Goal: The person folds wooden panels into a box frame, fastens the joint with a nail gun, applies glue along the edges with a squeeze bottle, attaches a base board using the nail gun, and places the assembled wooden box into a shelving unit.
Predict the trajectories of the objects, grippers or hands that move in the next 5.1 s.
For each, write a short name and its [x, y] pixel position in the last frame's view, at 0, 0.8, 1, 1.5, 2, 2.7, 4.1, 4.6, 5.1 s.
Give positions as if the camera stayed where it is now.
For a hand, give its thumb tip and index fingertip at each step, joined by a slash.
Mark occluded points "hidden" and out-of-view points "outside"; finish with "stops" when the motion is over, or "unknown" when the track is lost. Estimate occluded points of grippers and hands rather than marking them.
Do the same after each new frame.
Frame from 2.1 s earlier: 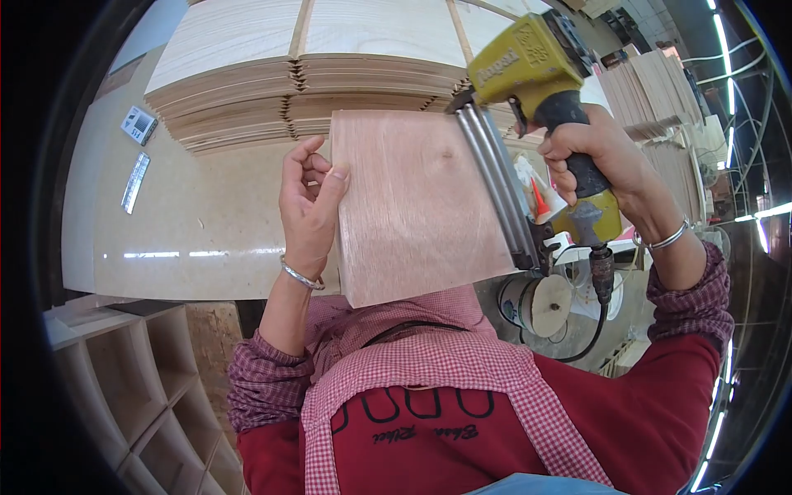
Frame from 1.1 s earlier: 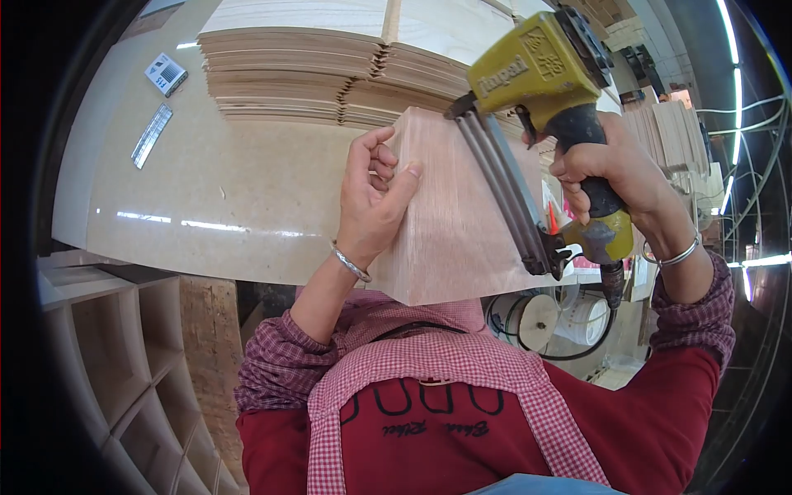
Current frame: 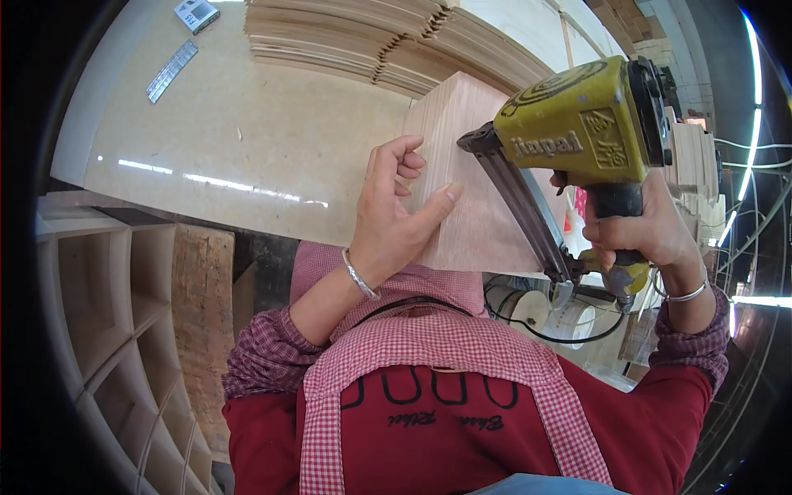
yellow pneumatic nail gun: [584, 158] [587, 175] [629, 202] [606, 237] [588, 222] [633, 256] hidden hidden hidden
wooden box with plywood base: [470, 179] [479, 188] [482, 182] [455, 171] [419, 157] [515, 204] [499, 223] hidden hidden
left hand: [451, 190]/[421, 142] [449, 196]/[434, 151] [419, 194]/[416, 154] [388, 168]/[389, 125] [365, 155]/[357, 118] [379, 256]/[394, 194] [413, 225]/[400, 220] unknown
right hand: [596, 238]/[574, 185] [602, 249]/[590, 196] [624, 252]/[626, 234] [597, 259]/[607, 247] [574, 232]/[587, 226] [552, 265]/[544, 222] [546, 255]/[554, 221] [376, 402]/[338, 392] [292, 379]/[269, 345]

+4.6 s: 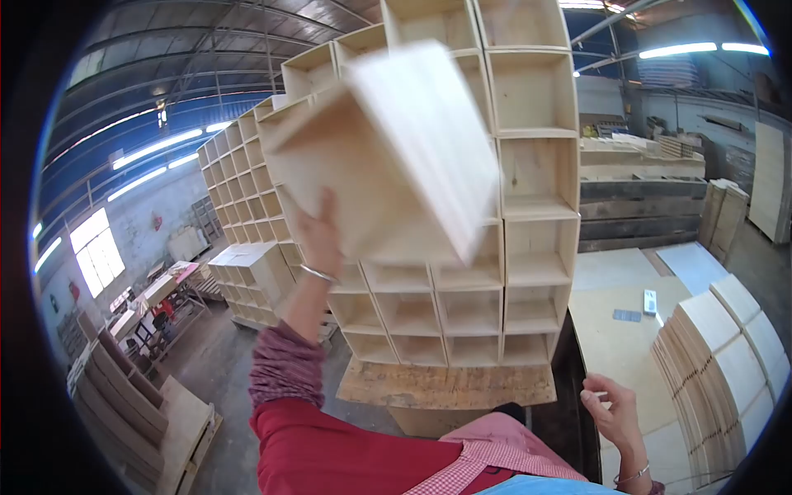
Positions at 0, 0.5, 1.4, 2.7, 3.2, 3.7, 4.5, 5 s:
wooden box with plywood base: [384, 161] [286, 36] [349, 32] [365, 32] [364, 27] [365, 26] [363, 48] [362, 68]
left hand: [329, 193]/[328, 199] [249, 69]/[250, 74] [312, 70]/[306, 73] [325, 55]/[318, 62] [323, 52]/[320, 58] [324, 46]/[319, 53] [317, 93]/[313, 107] [348, 116]/[350, 123]
right hand: [585, 397]/[589, 379] [570, 375]/[576, 369] [554, 383]/[563, 387] [550, 397]/[556, 394] [551, 410]/[556, 409] [557, 417]/[554, 417] [550, 413]/[551, 409] [537, 409]/[546, 406]

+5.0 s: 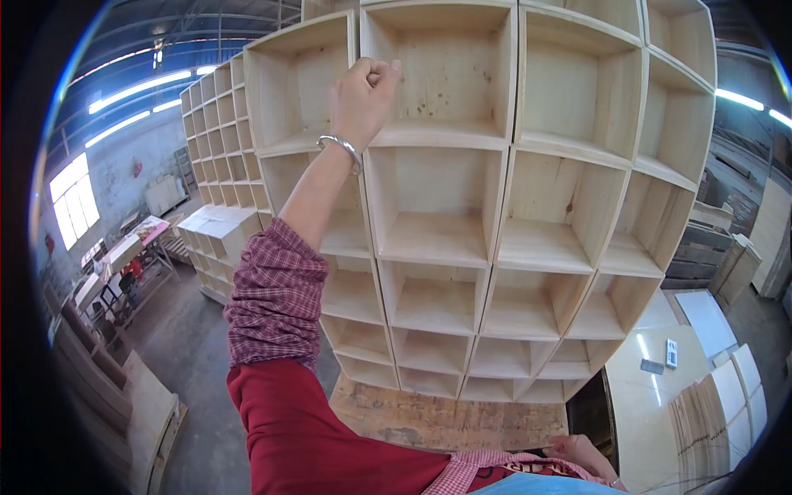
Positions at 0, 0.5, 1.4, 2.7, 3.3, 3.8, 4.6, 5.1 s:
wooden box with plywood base: [433, 1] outside outside outside outside hidden hidden hidden
left hand: [393, 65]/[389, 76] outside outside [485, 167]/[484, 135] [428, 151]/[431, 118] [617, 369]/[630, 357] [600, 441]/[596, 440] [604, 453]/[603, 454]
right hand: [548, 455]/[554, 449] [554, 458]/[550, 450] [554, 470]/[552, 461] [540, 459]/[538, 456] [547, 453]/[546, 452] outside unknown

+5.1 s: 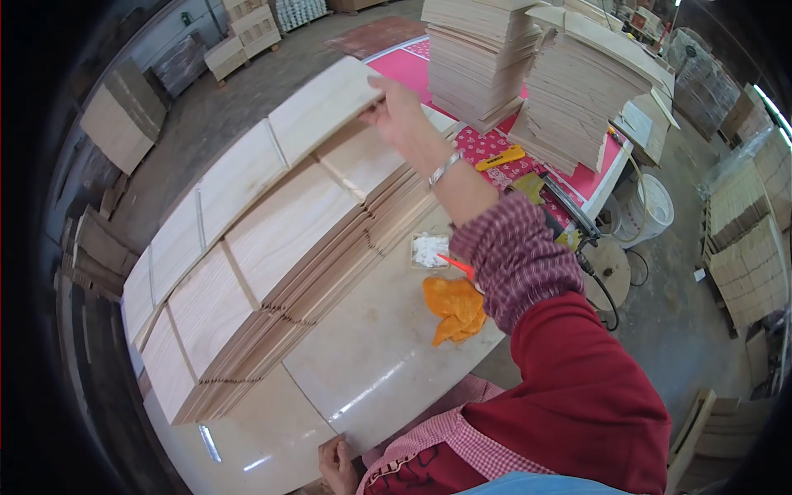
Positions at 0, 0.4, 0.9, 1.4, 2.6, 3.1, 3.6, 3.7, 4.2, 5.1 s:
grooved folding wooden panel: [235, 179] [258, 179] [346, 316] [383, 395] [380, 412] [366, 408] [345, 411] [346, 409] [346, 415] [347, 416]
left hand: [343, 446]/[343, 440] [343, 443]/[345, 436] [233, 453]/[242, 429] [285, 471]/[284, 461] [319, 461]/[314, 460] [342, 437]/[331, 438] [349, 459]/[299, 457] [351, 455]/[310, 450] [347, 465]/[314, 455] [350, 457]/[323, 451]
right hand: [370, 81]/[366, 85] [375, 151]/[372, 150] [565, 242]/[555, 232] [550, 282]/[540, 271] [459, 356]/[467, 335] [396, 408]/[363, 403] [378, 420]/[334, 417] [378, 420]/[335, 415] [407, 421]/[376, 381] [408, 418]/[379, 386]

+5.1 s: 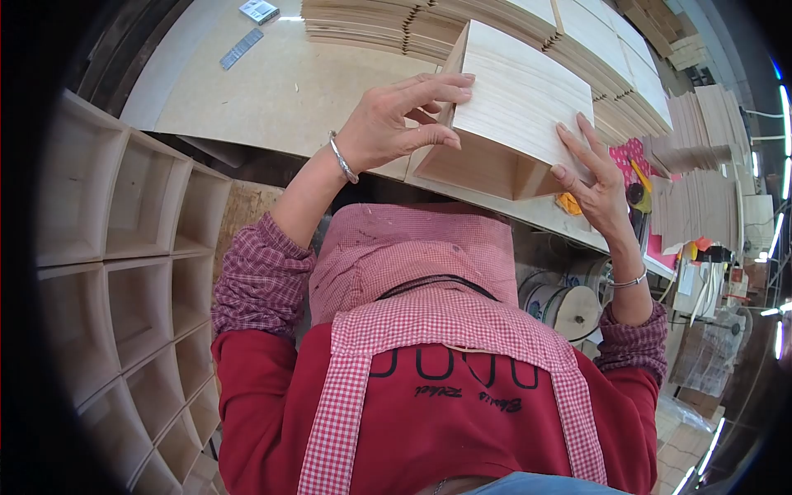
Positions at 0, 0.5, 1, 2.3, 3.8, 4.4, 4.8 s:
yellow pneumatic nail gun: [640, 208] [640, 208] [640, 208] hidden [701, 219] [541, 127] [525, 121]
grooved folding wooden panel: [507, 114] [504, 114] [505, 115] [511, 116] [503, 107] [483, 103] [481, 102]
left hand: [455, 140]/[472, 101] [456, 141]/[469, 102] [461, 132]/[470, 102] [490, 138]/[468, 98] [494, 138]/[470, 96] [501, 142]/[479, 101] [503, 146]/[480, 100]
right hand: [551, 168]/[558, 128] [550, 168]/[557, 130] [551, 168]/[558, 129] [623, 183]/[629, 167] [701, 258]/[690, 231] [597, 240]/[579, 192] [587, 230]/[571, 182]

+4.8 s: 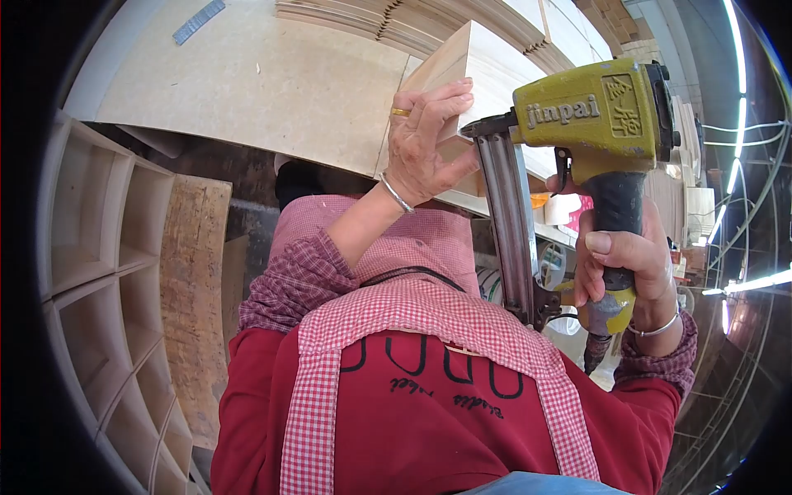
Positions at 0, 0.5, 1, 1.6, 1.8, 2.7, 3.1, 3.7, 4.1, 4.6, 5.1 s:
yellow pneumatic nail gun: [589, 167] [603, 169] [601, 184] [605, 93] [585, 57] [575, 43] [613, 72] [586, 177] [558, 188] [621, 218] [611, 206]
grooved folding wooden panel: [476, 105] [487, 106] [485, 111] [487, 107] [486, 102] [485, 99] [487, 101] [503, 85] [497, 94] [500, 121] [491, 113]
left hand: [494, 151]/[477, 103] [491, 148]/[475, 104] [472, 70]/[457, 46] [475, 64]/[464, 52] [475, 64]/[464, 53] [476, 63]/[465, 52] [476, 63]/[462, 52] [504, 55]/[500, 18] [534, 112]/[552, 90] [509, 175]/[527, 148] [511, 175]/[529, 152]
right hand: [590, 243]/[565, 194] [602, 242]/[578, 201] [605, 231]/[577, 198] [621, 125]/[616, 137] [600, 71]/[606, 94] [585, 55]/[581, 63] [621, 92]/[618, 102] [584, 204]/[584, 204] [555, 212]/[549, 201] [628, 265]/[621, 256] [624, 253]/[616, 241]

